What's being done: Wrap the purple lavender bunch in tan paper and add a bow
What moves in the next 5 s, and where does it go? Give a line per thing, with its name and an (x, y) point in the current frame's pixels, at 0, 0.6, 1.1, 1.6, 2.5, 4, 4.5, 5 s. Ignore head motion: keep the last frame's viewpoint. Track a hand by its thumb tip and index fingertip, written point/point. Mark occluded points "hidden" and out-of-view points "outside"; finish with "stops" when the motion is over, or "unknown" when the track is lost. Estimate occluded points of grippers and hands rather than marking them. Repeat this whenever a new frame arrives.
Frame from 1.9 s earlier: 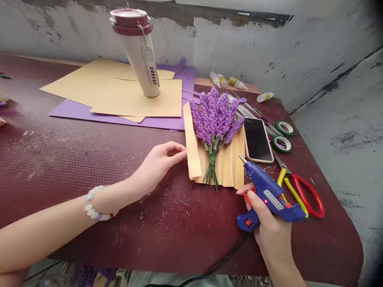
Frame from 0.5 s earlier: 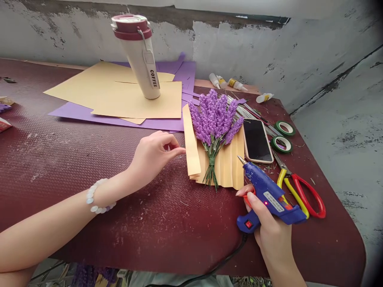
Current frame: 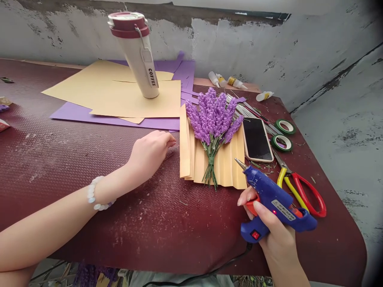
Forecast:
blue hot glue gun: (272, 201) (270, 200) (270, 201) (269, 200) (257, 206) (254, 207) stops
left hand: (170, 143)/(172, 147) (176, 145)/(169, 150) (177, 143)/(177, 139) (165, 137)/(170, 144) (200, 179)/(201, 148) (196, 179)/(201, 150) stops
right hand: (254, 198)/(248, 199) (252, 197)/(246, 198) (251, 198)/(246, 199) (252, 197)/(244, 198) (235, 203)/(241, 224) (233, 205)/(247, 225) (228, 203)/(245, 227) (230, 206)/(248, 229)

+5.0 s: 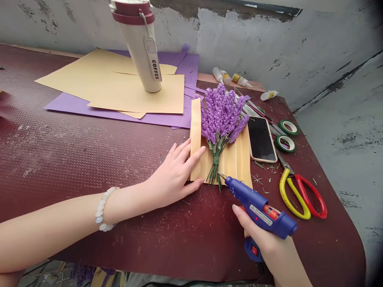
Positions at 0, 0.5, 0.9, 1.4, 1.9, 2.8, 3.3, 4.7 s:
blue hot glue gun: (259, 209) (243, 210) (255, 212) (250, 215) (243, 211) (246, 191) (232, 198) (236, 202)
left hand: (200, 178)/(205, 149) (207, 183)/(216, 161) (207, 182)/(214, 161) (208, 180)/(213, 150) (192, 160)/(188, 141) (196, 152)/(198, 154) (204, 160)/(197, 173) (200, 155)/(196, 179)
right hand: (234, 207)/(252, 230) (227, 212)/(237, 222) (233, 208)/(245, 223) (230, 213)/(232, 219) (222, 209)/(222, 213) (227, 194)/(225, 203) (217, 201)/(226, 211) (219, 204)/(227, 211)

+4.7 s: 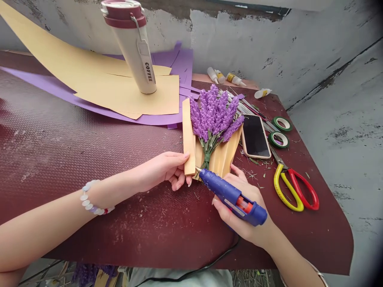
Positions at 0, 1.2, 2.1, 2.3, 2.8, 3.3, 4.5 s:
blue hot glue gun: (231, 197) (224, 195) (225, 190) (224, 190) (223, 191) (262, 195) (250, 219)
pleated tan wrapping paper: (215, 156) (212, 158) (212, 158) (212, 158) (212, 160) stops
left hand: (196, 154)/(192, 177) (188, 154)/(185, 141) (187, 155)/(187, 139) (187, 154)/(187, 138) (188, 157)/(189, 137) (189, 155)/(188, 137) (186, 151)/(184, 139)
right hand: (215, 200)/(222, 206) (210, 198)/(222, 204) (211, 193)/(222, 204) (211, 194)/(224, 206) (211, 195)/(226, 209) (240, 193)/(245, 187) (220, 168)/(231, 161)

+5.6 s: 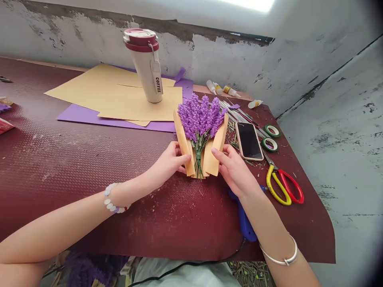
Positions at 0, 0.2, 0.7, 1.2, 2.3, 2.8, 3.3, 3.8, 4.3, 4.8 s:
blue hot glue gun: (247, 214) (247, 214) (247, 214) (247, 214) (247, 214) (247, 214) (247, 214) (247, 214) (247, 214) (246, 197)
left hand: (192, 154)/(188, 147) (193, 155)/(189, 149) (194, 157)/(193, 150) (195, 159)/(194, 149) (196, 163)/(199, 152) (203, 162)/(197, 151) (204, 164)/(196, 154) stops
right hand: (211, 147)/(216, 148) (210, 147)/(210, 148) (204, 152)/(202, 151) (203, 153)/(201, 156) (197, 166)/(201, 151) (199, 164)/(200, 150) (206, 153)/(200, 154) (199, 168)/(208, 153) (200, 165)/(206, 150) (231, 204)/(246, 210)

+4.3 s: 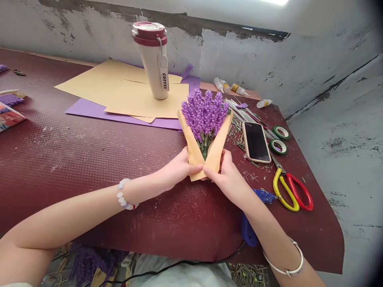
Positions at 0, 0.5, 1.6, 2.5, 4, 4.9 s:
blue hot glue gun: (252, 215) (251, 200) (249, 182) (246, 182) (246, 184) (233, 200)
right hand: (204, 164)/(212, 150) (235, 207)/(251, 214) (232, 184)/(238, 199) (228, 191)/(240, 203) (229, 190)/(245, 204) (221, 198)/(230, 209)

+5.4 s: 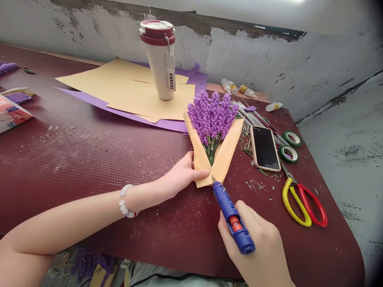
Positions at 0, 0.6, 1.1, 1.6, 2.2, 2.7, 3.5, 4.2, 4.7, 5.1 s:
blue hot glue gun: (232, 217) (230, 219) (236, 226) (260, 202) (259, 191) (259, 191) (259, 191) (259, 191) (250, 197) (269, 216)
left hand: (216, 172)/(207, 156) (216, 172)/(208, 155) (215, 173)/(208, 155) (214, 172)/(204, 156) (214, 172)/(205, 158) (214, 172)/(207, 158) (213, 175)/(210, 164) (219, 179)/(216, 172) (219, 180)/(213, 174) (216, 180)/(214, 173)
right hand: (225, 214)/(236, 229) (226, 218)/(236, 235) (227, 224)/(237, 239) (240, 205)/(263, 203) (231, 187)/(216, 166) (230, 187)/(210, 172) (230, 185)/(211, 172) (229, 185)/(211, 172) (239, 207)/(251, 206) (251, 219)/(251, 215)

